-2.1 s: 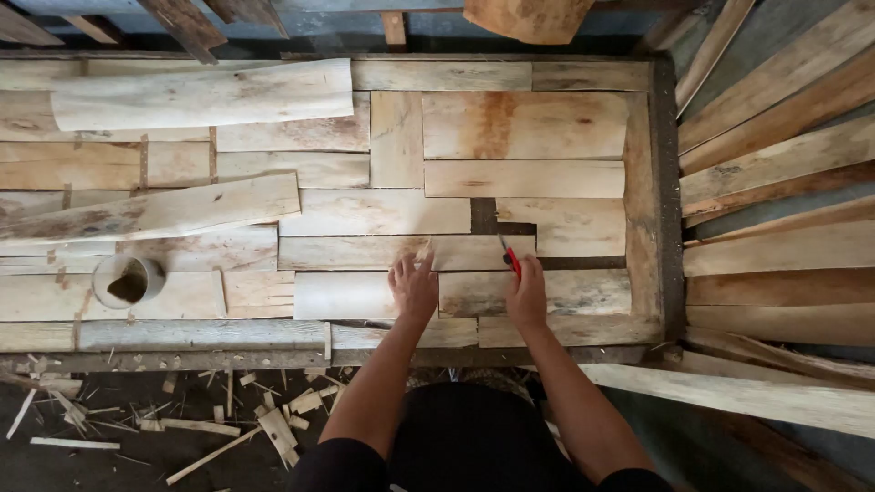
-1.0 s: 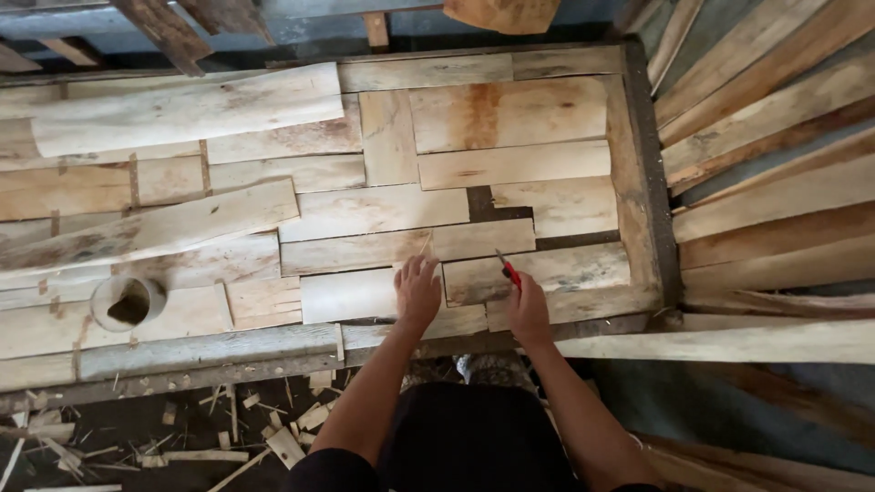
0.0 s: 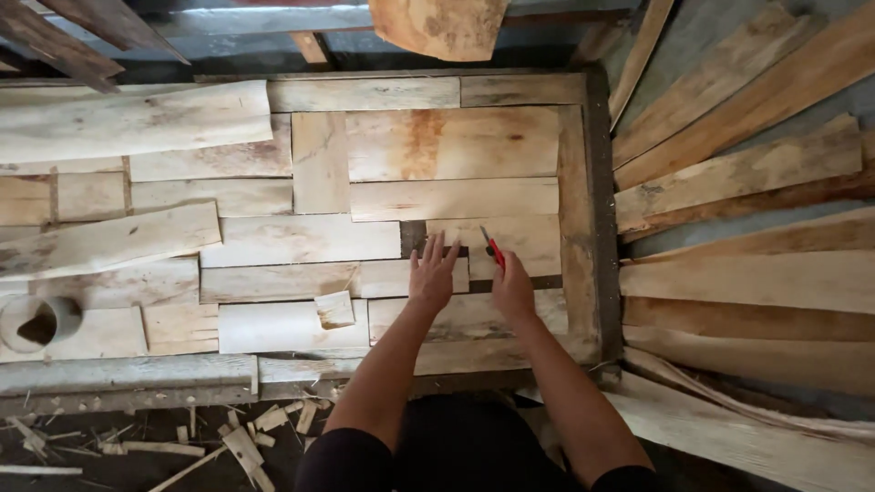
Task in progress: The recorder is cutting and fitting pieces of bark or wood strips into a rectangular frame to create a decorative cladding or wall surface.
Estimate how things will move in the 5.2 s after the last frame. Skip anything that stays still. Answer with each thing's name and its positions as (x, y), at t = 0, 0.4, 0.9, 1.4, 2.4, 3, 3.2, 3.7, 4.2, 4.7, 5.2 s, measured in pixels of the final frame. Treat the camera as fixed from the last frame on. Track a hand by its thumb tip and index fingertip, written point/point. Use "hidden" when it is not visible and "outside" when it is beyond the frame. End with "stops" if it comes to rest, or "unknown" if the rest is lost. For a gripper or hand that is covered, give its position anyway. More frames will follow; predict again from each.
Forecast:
red utility knife: (494, 250) (495, 250) (528, 237) (531, 231) (522, 238) (511, 239) (485, 242) (473, 243) (468, 237) stops
right hand: (497, 265)/(498, 253) (498, 264)/(499, 252) (530, 251)/(537, 239) (531, 247)/(539, 235) (523, 252)/(532, 238) (512, 254)/(516, 240) (484, 258)/(490, 247) (473, 262)/(481, 235) (467, 258)/(478, 227) stops

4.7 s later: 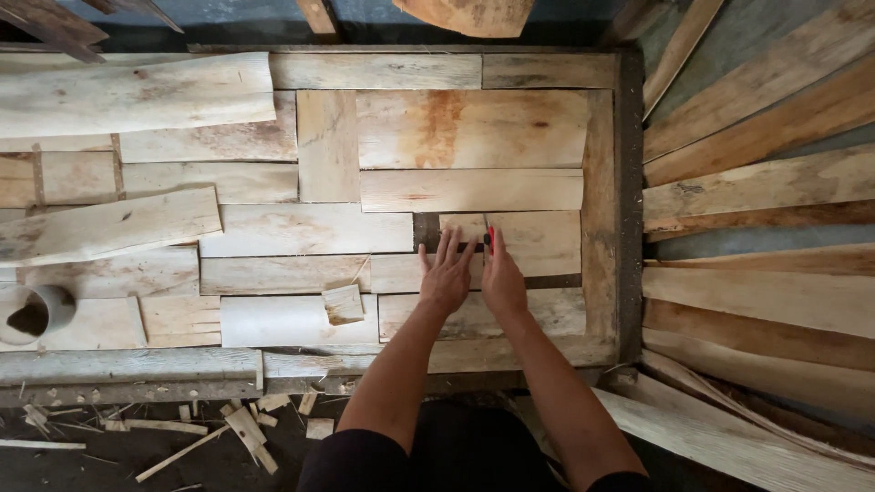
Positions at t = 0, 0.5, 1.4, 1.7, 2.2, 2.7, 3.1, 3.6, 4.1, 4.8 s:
red utility knife: (489, 236) (490, 236) (486, 236) (486, 236) (487, 239) (487, 246) (486, 253) (492, 259) (492, 231) (488, 232)
right hand: (488, 260)/(500, 226) (486, 260)/(500, 226) (481, 259)/(496, 223) (477, 256)/(496, 224) (482, 263)/(496, 228) (484, 274)/(498, 238) (486, 280)/(497, 243) (493, 284)/(504, 247) (490, 252)/(502, 220) (486, 251)/(497, 219)

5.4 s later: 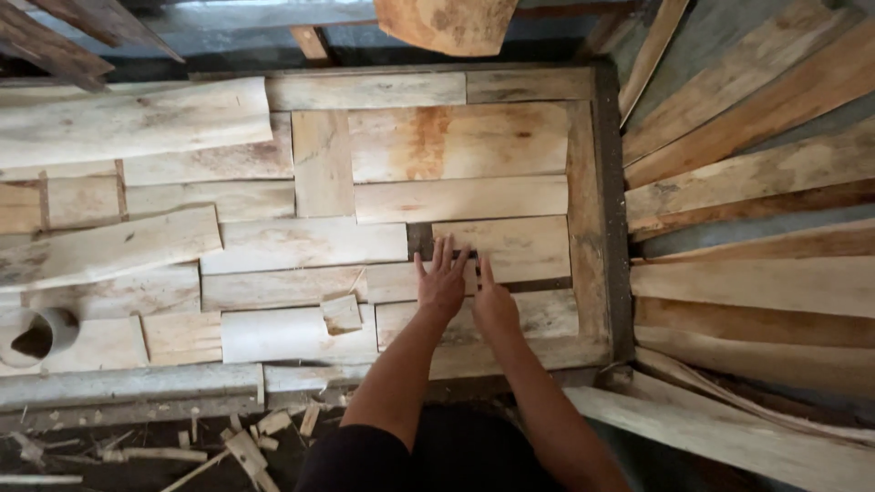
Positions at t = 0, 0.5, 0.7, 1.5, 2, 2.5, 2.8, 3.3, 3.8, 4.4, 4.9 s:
red utility knife: (480, 267) (481, 241) (477, 241) (477, 259) (481, 269) (506, 248) (509, 249) (511, 253) (513, 256) (527, 267) (524, 271)
small tan veneer offcut: hidden hidden hidden hidden hidden (453, 241) (459, 241) (463, 245) (481, 336) (484, 351) (484, 351)
left hand: (456, 278)/(466, 244) (458, 278)/(466, 245) (457, 277)/(465, 245) (456, 279)/(466, 245) (458, 281)/(465, 246) (459, 276)/(465, 249) (468, 258)/(453, 244) (453, 243)/(444, 230) (477, 287)/(472, 294) (481, 304)/(486, 282) (478, 304)/(491, 277)
right hand: (481, 295)/(488, 255) (482, 261)/(493, 228) (478, 258)/(488, 226) (476, 274)/(486, 247) (484, 290)/(492, 260) (507, 263)/(511, 247) (507, 265)/(513, 249) (511, 268)/(517, 252) (513, 268)/(515, 254) (525, 284)/(530, 267) (523, 286)/(531, 265)

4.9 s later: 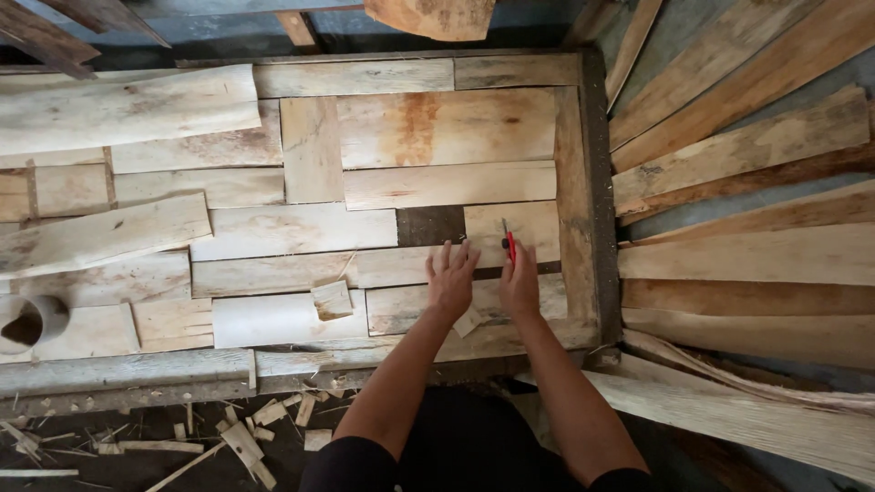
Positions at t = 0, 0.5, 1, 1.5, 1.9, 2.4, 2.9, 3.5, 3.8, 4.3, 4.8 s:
red utility knife: (509, 243) (505, 243) (501, 243) (498, 244) (498, 246) (496, 246) (496, 246) (504, 244) (500, 272) (451, 288) (429, 300)
small tan veneer offcut: (466, 320) (466, 320) (466, 320) (466, 320) (466, 320) (466, 320) (466, 320) (466, 320) (466, 320) (442, 321) (414, 338)
left hand: (464, 277)/(476, 250) (465, 267)/(466, 236) (467, 266)/(469, 235) (471, 274)/(472, 234) (471, 273)/(473, 236) (472, 268)/(474, 238) (471, 267)/(475, 240) (465, 261)/(470, 245) (436, 279)/(440, 265) (345, 302)/(312, 276) (325, 311)/(325, 309)
right hand: (508, 258)/(516, 238) (506, 261)/(515, 239) (504, 264)/(512, 239) (502, 263)/(509, 238) (501, 262)/(510, 238) (499, 264)/(507, 240) (501, 264)/(508, 241) (509, 261)/(515, 239) (491, 285)/(504, 279) (445, 312)/(461, 292) (428, 314)/(435, 313)

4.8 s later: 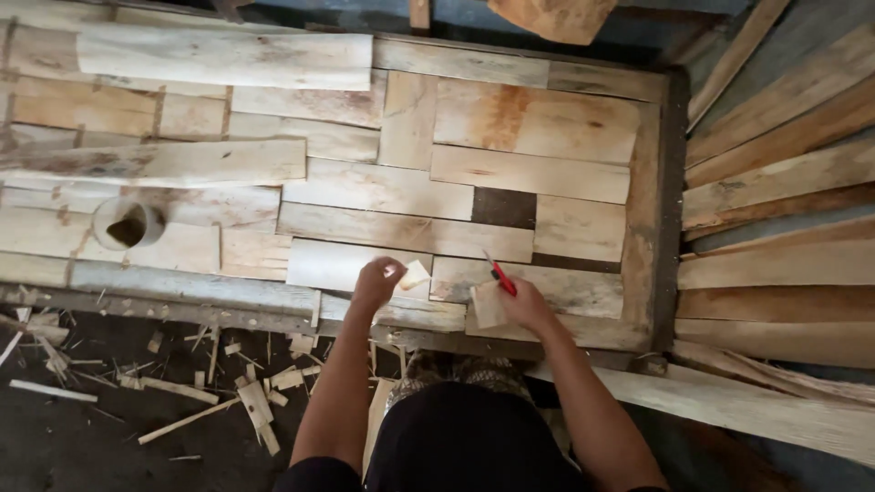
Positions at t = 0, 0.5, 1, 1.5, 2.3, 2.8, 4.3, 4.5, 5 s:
red utility knife: (500, 277) (450, 292) (473, 273) (485, 262) (432, 251) (433, 228) (389, 227) stops
long narrow veneer strip: (355, 227) (355, 227) (355, 227) (358, 227) (342, 226) (309, 214) stops
short narrow veneer strip: (481, 242) (481, 242) (481, 242) (486, 255) (482, 251) (470, 242) (462, 237) stops
thin wood sliver: hidden hidden (413, 231) (417, 261) (405, 255) (396, 231) (374, 262) (370, 263) (366, 271)
left hand: (403, 267)/(401, 266) (400, 255)/(395, 253) (411, 238)/(406, 237) (402, 274)/(403, 269) (391, 258)/(391, 246) (395, 242)/(392, 228) (372, 254)/(365, 235) stops
right hand: (498, 289)/(503, 292) (445, 300)/(445, 297) (469, 281)/(469, 281) (481, 267)/(482, 264) (439, 279)/(441, 243) (432, 238)/(438, 224) (393, 238)/(398, 228) stops

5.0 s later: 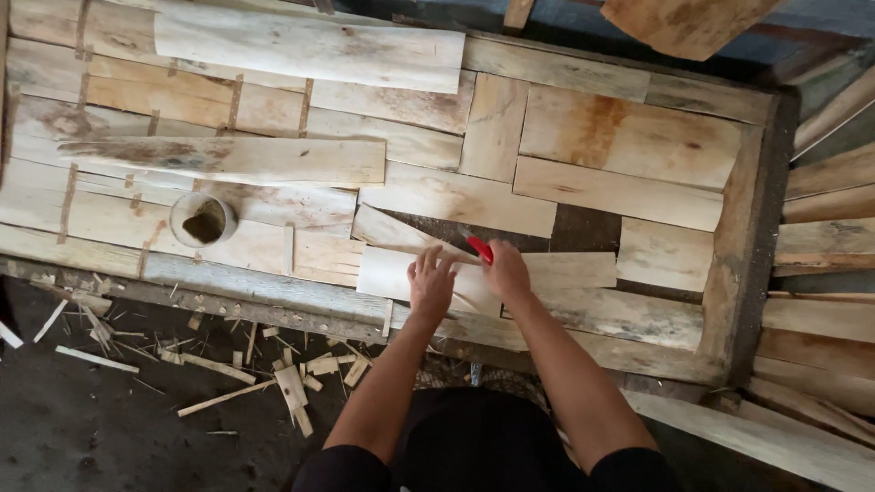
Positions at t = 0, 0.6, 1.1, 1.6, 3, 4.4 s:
red utility knife: (477, 246) (465, 290) (500, 259) (480, 255) (452, 239) (460, 243)
long narrow veneer strip: (414, 239) (414, 239) (430, 241) (437, 236) stops
white rectangular veneer sheet: (428, 283) (436, 274) (432, 276) (428, 276) (453, 284) (452, 287)
left hand: (455, 274)/(455, 257) (421, 273)/(426, 259) (439, 274)/(431, 255) (441, 270)/(431, 250) (421, 269)/(420, 247) (418, 266)/(417, 261)
right hand: (482, 258)/(490, 252) (468, 306)/(479, 295) (498, 267)/(508, 259) (488, 268)/(485, 251) (449, 259)/(455, 230) (451, 255)/(469, 240)

